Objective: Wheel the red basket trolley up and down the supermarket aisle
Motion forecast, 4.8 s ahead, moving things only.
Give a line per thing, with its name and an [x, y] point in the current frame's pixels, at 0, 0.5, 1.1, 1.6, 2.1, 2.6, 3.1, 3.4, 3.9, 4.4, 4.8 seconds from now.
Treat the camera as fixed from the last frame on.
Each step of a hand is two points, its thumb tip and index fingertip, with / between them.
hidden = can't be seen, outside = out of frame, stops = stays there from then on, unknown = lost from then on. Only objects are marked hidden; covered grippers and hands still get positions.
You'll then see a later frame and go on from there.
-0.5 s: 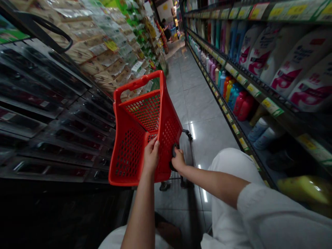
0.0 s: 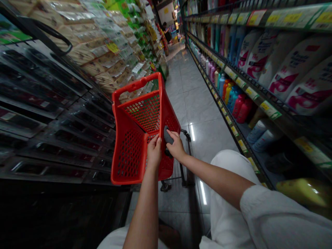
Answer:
dark grey cleaning cloth: [168, 137] [165, 141] [165, 133] [164, 133] [162, 142] [163, 144] [165, 147] [166, 134] [165, 151] [173, 145] [166, 140]
left hand: [161, 137]/[162, 134] [161, 136]/[163, 134] [160, 137]/[163, 138] [153, 137]/[161, 138] unknown
right hand: [168, 145]/[166, 131] [167, 150]/[162, 134] [170, 145]/[156, 138] [172, 145]/[156, 137] [171, 153]/[154, 151] [170, 154]/[155, 143] [170, 155]/[158, 143] [171, 141]/[161, 131] [172, 160]/[157, 151] [175, 149]/[169, 137] [167, 152]/[163, 134]

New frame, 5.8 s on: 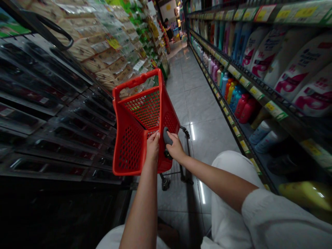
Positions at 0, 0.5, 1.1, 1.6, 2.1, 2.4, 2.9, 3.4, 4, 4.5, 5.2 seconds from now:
red basket trolley: [146, 127] [144, 127] [144, 125] [144, 126] [143, 126] [142, 126] [143, 125] [145, 125] [141, 129] [140, 139] [129, 146]
dark grey cleaning cloth: [167, 138] [165, 141] [170, 149] [170, 154] [172, 158] [168, 153] [176, 157] [179, 145] [173, 139] [181, 146] [189, 158]
left hand: [161, 132]/[162, 131] [161, 130]/[163, 131] [161, 128]/[162, 129] [161, 132]/[163, 132] [162, 140]/[160, 150] [164, 136]/[162, 147] [167, 131]/[165, 143] [173, 126]/[177, 136] [170, 153]/[167, 160] [175, 156]/[173, 164] [171, 154]/[173, 164]
right hand: [168, 146]/[165, 133] [168, 150]/[163, 135] [169, 158]/[167, 143] [170, 160]/[167, 147] [172, 163]/[168, 151] [170, 161]/[165, 145] [174, 157]/[171, 146] [179, 153]/[176, 136] [179, 153]/[167, 140] [190, 155]/[174, 144] [191, 165]/[185, 149]

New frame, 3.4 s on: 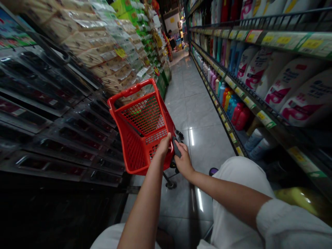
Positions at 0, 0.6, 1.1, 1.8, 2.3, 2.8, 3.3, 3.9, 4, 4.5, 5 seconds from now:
red basket trolley: [146, 129] [142, 132] [140, 142] [130, 148] [131, 146] [132, 142] [130, 142] [131, 142] [130, 142] stops
dark grey cleaning cloth: [176, 149] [171, 143] [178, 149] [186, 162] [176, 143] [179, 145] [180, 150] [180, 152] [179, 145] [178, 146] [175, 149]
left hand: [172, 131]/[175, 140] [168, 155]/[165, 163] [172, 159]/[171, 167] [168, 157]/[170, 166] [170, 154]/[171, 164] [172, 148]/[173, 160] [171, 147]/[173, 158] [171, 146]/[173, 155] [171, 145]/[173, 155] [171, 150]/[173, 149] [168, 150]/[171, 157]
right hand: [177, 156]/[174, 140] [176, 156]/[165, 143] [186, 158]/[172, 147] [188, 169]/[182, 153] [178, 146]/[168, 139] [182, 153]/[178, 141] [181, 153]/[176, 141] [181, 153]/[175, 142] [179, 149]/[176, 138] [178, 150]/[178, 137] [175, 157]/[176, 141]

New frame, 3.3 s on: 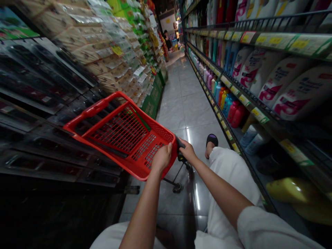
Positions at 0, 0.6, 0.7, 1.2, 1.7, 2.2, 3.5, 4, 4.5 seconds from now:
red basket trolley: [130, 138] [130, 139] [129, 139] [129, 139] [127, 139] [123, 142] hidden [125, 141] [126, 141]
dark grey cleaning cloth: [179, 147] [179, 149] [178, 142] [177, 143] [174, 145] [174, 138] [184, 135] [179, 149] [188, 146]
left hand: [171, 143]/[173, 154] [171, 142]/[173, 152] [171, 141]/[173, 151] [171, 146]/[173, 145] [168, 146]/[170, 153] [170, 142]/[173, 148] unknown
right hand: [180, 149]/[175, 138] [180, 149]/[174, 139] [178, 146]/[175, 135] [177, 146]/[177, 134] [174, 153]/[175, 137] [178, 143]/[170, 132] [184, 140]/[181, 128] [180, 153]/[176, 140] [187, 148]/[186, 138]

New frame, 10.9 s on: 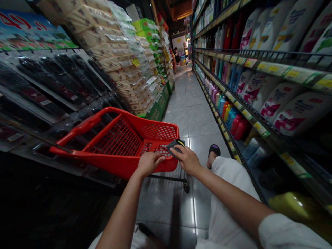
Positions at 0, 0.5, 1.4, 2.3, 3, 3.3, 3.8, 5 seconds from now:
red basket trolley: [129, 145] [128, 145] [134, 144] [133, 144] [132, 144] [133, 143] [126, 147] [116, 169]
dark grey cleaning cloth: [175, 146] [177, 149] [189, 133] [190, 156] [189, 150] [189, 145] [191, 142] [181, 138]
left hand: [165, 157]/[163, 161] [170, 153]/[168, 156] [180, 148]/[176, 152] [180, 147]/[177, 150] [181, 143]/[177, 147] [181, 138]/[179, 141] [185, 138]/[182, 142] [170, 148]/[169, 154]
right hand: [182, 154]/[171, 146] [183, 157]/[172, 148] [190, 137]/[186, 129] [191, 159]/[187, 149] [190, 153]/[189, 143] [188, 149]/[190, 139] [191, 147]/[192, 137] [185, 147]/[176, 137]

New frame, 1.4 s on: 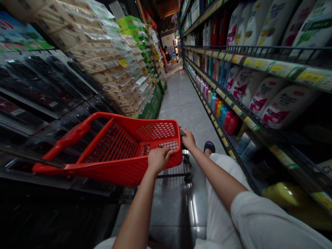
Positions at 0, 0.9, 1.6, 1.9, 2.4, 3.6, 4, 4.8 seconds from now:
red basket trolley: [123, 151] [122, 152] [121, 152] [123, 150] [115, 155] [104, 181] [102, 188] [102, 189]
dark grey cleaning cloth: [182, 134] [185, 157] [183, 151] [183, 146] [185, 142] [174, 140] [174, 137] [177, 139]
left hand: [173, 150]/[169, 155] [173, 150]/[170, 153] [174, 145]/[171, 149] [174, 140]/[172, 143] [177, 140]/[175, 144] [163, 151]/[162, 158] [163, 153]/[163, 159] [161, 159]/[161, 161]
right hand: [184, 138]/[179, 129] [186, 160]/[182, 150] [184, 154]/[183, 144] [182, 150]/[183, 139] [185, 148]/[185, 137] [179, 149]/[168, 139] [179, 147]/[168, 137] [182, 148]/[172, 138]

